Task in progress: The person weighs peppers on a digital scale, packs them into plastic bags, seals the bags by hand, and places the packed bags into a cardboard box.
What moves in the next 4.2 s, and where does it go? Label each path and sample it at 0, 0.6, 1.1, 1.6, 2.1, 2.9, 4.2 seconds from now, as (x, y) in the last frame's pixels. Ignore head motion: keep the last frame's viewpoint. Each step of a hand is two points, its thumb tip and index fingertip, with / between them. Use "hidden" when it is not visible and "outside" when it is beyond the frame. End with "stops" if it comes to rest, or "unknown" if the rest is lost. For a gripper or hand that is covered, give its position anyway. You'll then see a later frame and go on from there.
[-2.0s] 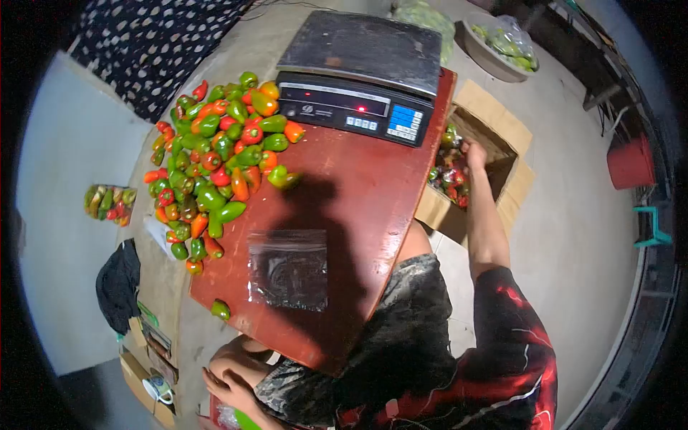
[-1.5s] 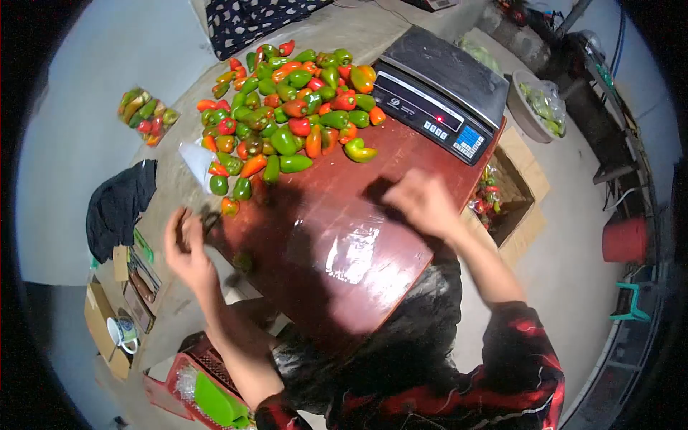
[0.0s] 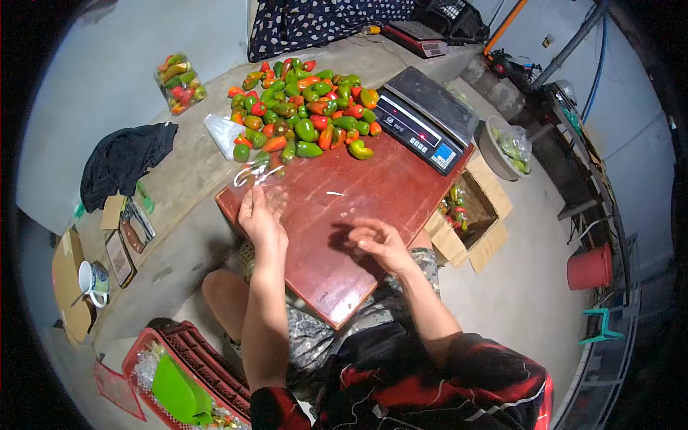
clear plastic bag: (290, 191) (310, 210) (316, 214) (306, 221) (307, 220) (322, 224) (336, 239)
left hand: (257, 185)/(262, 185) (247, 191)/(250, 189) (245, 189)/(248, 185) (240, 190)/(243, 186) (249, 189)/(251, 184) (362, 245)/(362, 224) (360, 221)/(354, 222)
right hand: (363, 235)/(358, 224) (383, 217)/(378, 230) (391, 219)/(387, 234) (378, 227)/(375, 234) (380, 226)/(379, 238) (372, 247)/(384, 259) (364, 249)/(378, 252)

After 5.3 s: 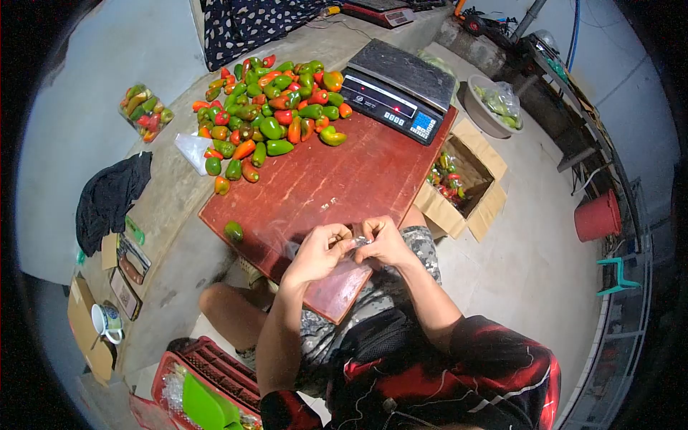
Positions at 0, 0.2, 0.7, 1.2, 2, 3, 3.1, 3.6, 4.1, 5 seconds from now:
clear plastic bag: (306, 243) (335, 232) (336, 206) (338, 223) (347, 196) (317, 180) (312, 183) (273, 162) (274, 161) (292, 160)
left hand: (351, 243)/(352, 245) (345, 226)/(346, 229) (346, 228)/(343, 222) (318, 208)/(321, 206) (338, 228)/(345, 192) (307, 214)/(323, 192) (291, 203)/(301, 181) (262, 185)/(262, 162) (259, 183)/(260, 158) (283, 179)/(281, 162)
right hand: (348, 255)/(374, 242) (353, 229)/(377, 234) (367, 213)/(373, 208) (357, 232)/(359, 221) (361, 224)/(367, 185) (341, 197)/(324, 155) (335, 197)/(317, 161) (316, 104)/(310, 62) (312, 105)/(309, 70) (311, 105)/(300, 75)

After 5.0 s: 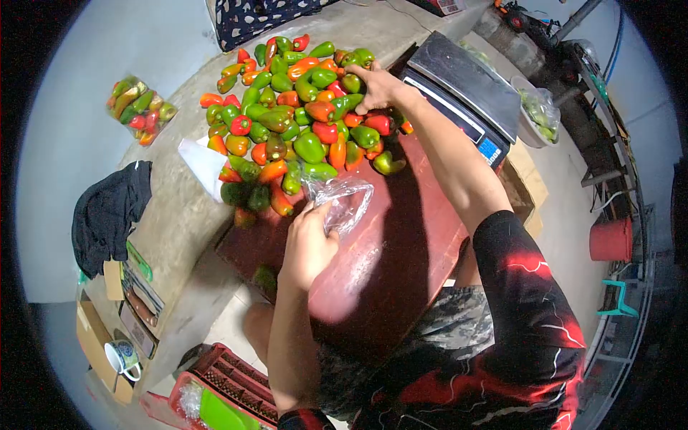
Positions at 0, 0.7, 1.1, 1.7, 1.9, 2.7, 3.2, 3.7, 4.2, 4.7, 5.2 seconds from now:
handful of green, red and orange peppers: hidden hidden hidden (358, 105) (360, 103) (460, 60) (467, 73) (472, 77) stops
plump green pepper: hidden (356, 87) (346, 94) (343, 96) (347, 95) (465, 41) (450, 55) stops
left hand: (330, 228)/(327, 201) (334, 228)/(334, 201) stops
right hand: (361, 113)/(347, 69) (358, 116)/(355, 71) (350, 123)/(342, 79) (351, 128)/(338, 82) (353, 128)/(343, 81) (449, 57)/(463, 28) (452, 75)/(459, 45) (455, 62)/(464, 39) (393, 142)/(370, 101) (375, 142)/(361, 106) (388, 156)/(373, 134)

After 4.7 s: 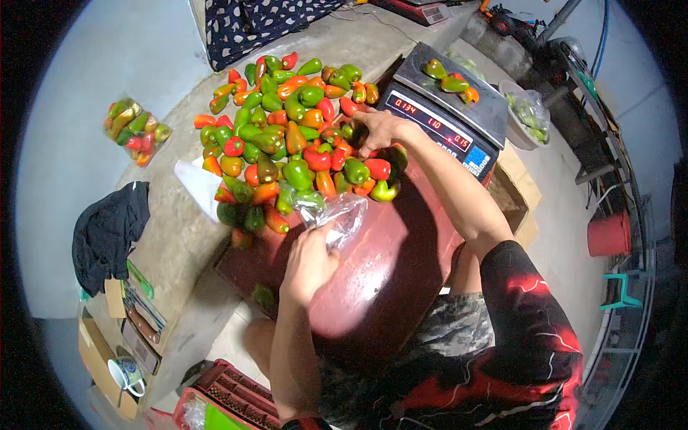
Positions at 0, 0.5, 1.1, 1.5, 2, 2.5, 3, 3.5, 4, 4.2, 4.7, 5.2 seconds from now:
handful of small orange and green peppers: (371, 143) (376, 149) (483, 97) (485, 99) (490, 98) (490, 100) (493, 105) (493, 105) (486, 104) (483, 104) (478, 100) (476, 101)
small red pepper: hidden hidden hidden (481, 114) (481, 112) (480, 113) (456, 138) (375, 131) (381, 131) stops
right hand: (365, 158)/(349, 123) (378, 171)/(363, 149) (475, 113)/(474, 91) (479, 113)/(481, 86) (482, 109)/(488, 84) (487, 112)/(492, 91) (457, 151)/(465, 137) (376, 146)/(385, 129) (469, 94)/(491, 71) (464, 101)/(474, 71) (453, 97)/(447, 77) (447, 95)/(447, 77)

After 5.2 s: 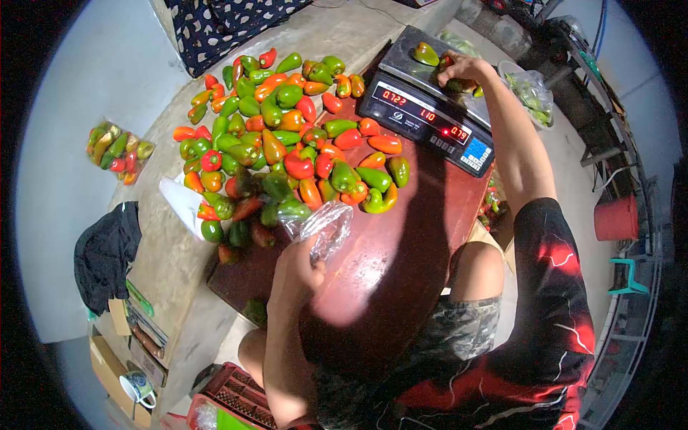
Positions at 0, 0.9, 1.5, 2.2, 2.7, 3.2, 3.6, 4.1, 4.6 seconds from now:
clear plastic bag: (324, 228) (323, 230) (323, 230) (324, 232) (305, 270) (317, 279) (335, 280) (337, 249) (343, 251)
handful of green, red and orange peppers: (457, 75) (489, 72) (465, 78) (476, 123) (348, 307) (343, 271) (344, 288) (333, 261) (344, 255)
handful of small orange and green peppers: (473, 88) (490, 88) (475, 91) (484, 144) (368, 349) (353, 320) hidden hidden hidden
plump green pepper: (426, 54) (426, 54) (426, 54) (426, 54) (426, 54) (426, 54) (426, 54) (423, 52) (379, 149)
left hand: (316, 259)/(316, 232) (317, 261)/(319, 232) (319, 263)/(321, 232) (320, 262)/(316, 229) (347, 289)/(319, 249) (355, 302)/(321, 250) (363, 298)/(324, 243) (338, 278)/(306, 225) (345, 279)/(314, 224)
right hand: (440, 83)/(440, 61) (479, 69)/(478, 50) (456, 85)/(450, 63) (488, 137)/(482, 94) (377, 322)/(352, 257) (334, 288)/(321, 246) (324, 275)/(321, 240) (422, 67)/(424, 41) (389, 180)/(375, 134)

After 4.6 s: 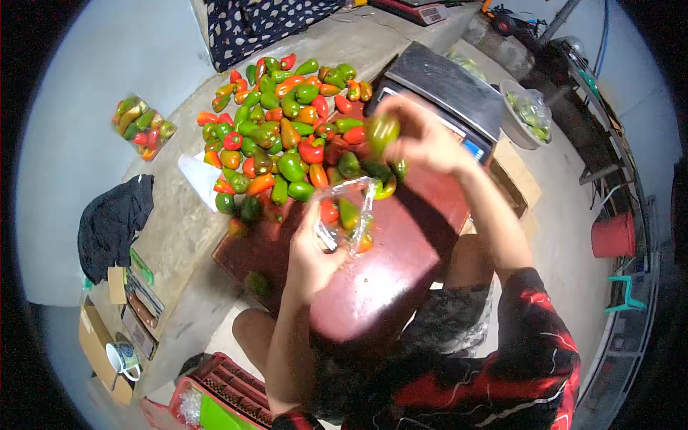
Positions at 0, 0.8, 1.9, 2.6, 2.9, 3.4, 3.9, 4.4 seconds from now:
clear plastic bag: (346, 217) (395, 327) (415, 357) (391, 339) (385, 332) (405, 333) (401, 321) (323, 335)
handful of green, red and orange peppers: (346, 221) (394, 344) (417, 371) (403, 351) (402, 345) (411, 347) (411, 334) hidden
plump green pepper: (382, 132) (381, 314) hidden hidden hidden hidden hidden hidden
left hand: (346, 245)/(323, 191) (368, 309)/(351, 229) (380, 338)/(366, 262) (358, 329)/(320, 288) (351, 316)/(364, 290) (384, 329)/(366, 285) (388, 300)/(381, 281) (366, 301)/(358, 280)
right hand: (388, 152)/(379, 116) (410, 305)/(404, 294) (427, 342)/(429, 325) (393, 368)/(392, 342) (393, 409)/(388, 377) (374, 362)/(373, 336) (375, 358)/(391, 336) (372, 355)/(368, 338)

